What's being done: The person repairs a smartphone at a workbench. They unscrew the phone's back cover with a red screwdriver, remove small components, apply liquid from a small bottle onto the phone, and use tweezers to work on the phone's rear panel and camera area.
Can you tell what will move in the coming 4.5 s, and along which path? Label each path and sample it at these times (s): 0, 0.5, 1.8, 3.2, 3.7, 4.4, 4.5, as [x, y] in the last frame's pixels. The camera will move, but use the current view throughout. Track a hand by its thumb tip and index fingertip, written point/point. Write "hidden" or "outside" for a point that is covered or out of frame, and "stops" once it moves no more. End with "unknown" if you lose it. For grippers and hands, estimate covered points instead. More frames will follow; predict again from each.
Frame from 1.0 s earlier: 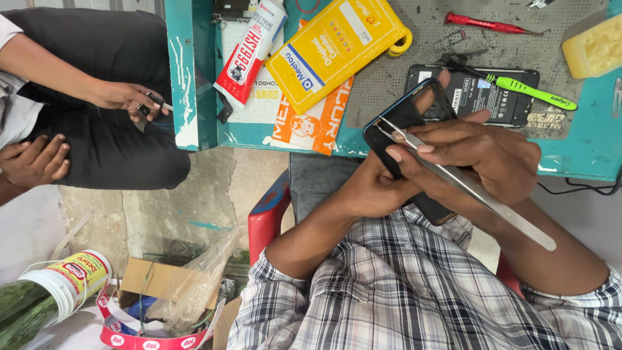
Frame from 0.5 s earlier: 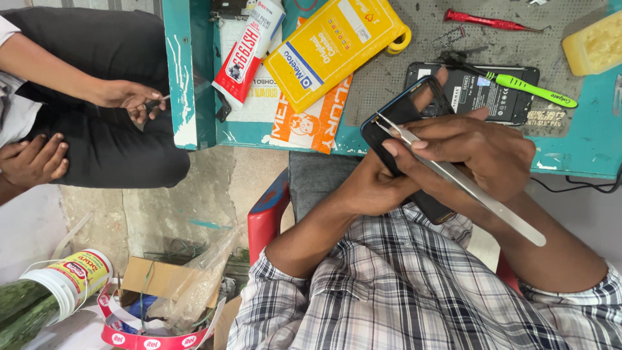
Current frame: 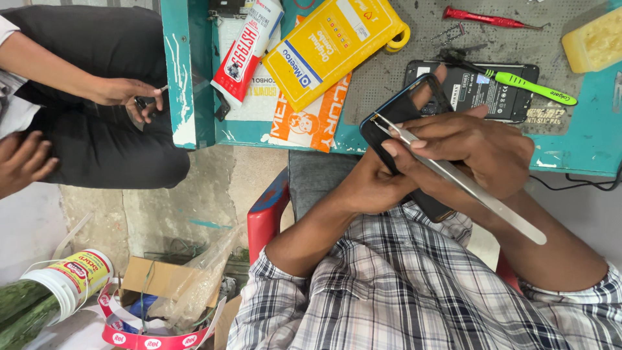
black phone back cover: [417, 146] [416, 145] [412, 144] [339, 93] [335, 97] stops
silver metal tweezers: [460, 179] [465, 176] [454, 174] [527, 162] [483, 196] [489, 183] [487, 184]
left hand: [432, 172]/[428, 107] [427, 170]/[435, 115] [422, 171]/[421, 123] [395, 126]/[373, 58] [394, 127]/[375, 62] [389, 120]/[369, 57] [389, 121]/[368, 56]
right hand: [396, 152]/[428, 148] [397, 151]/[433, 146] [386, 147]/[419, 144] [455, 137]/[489, 135] [417, 156]/[453, 163] [417, 150]/[448, 147] [417, 150]/[449, 150]

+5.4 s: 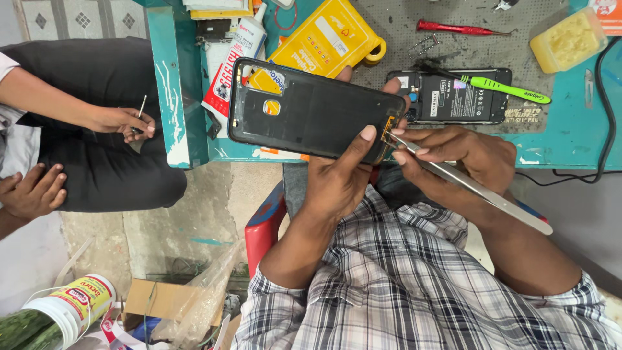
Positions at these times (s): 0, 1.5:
silver metal tweezers: [468, 183] [482, 168]
right hand: [399, 157]/[425, 152] [405, 136]/[431, 137]

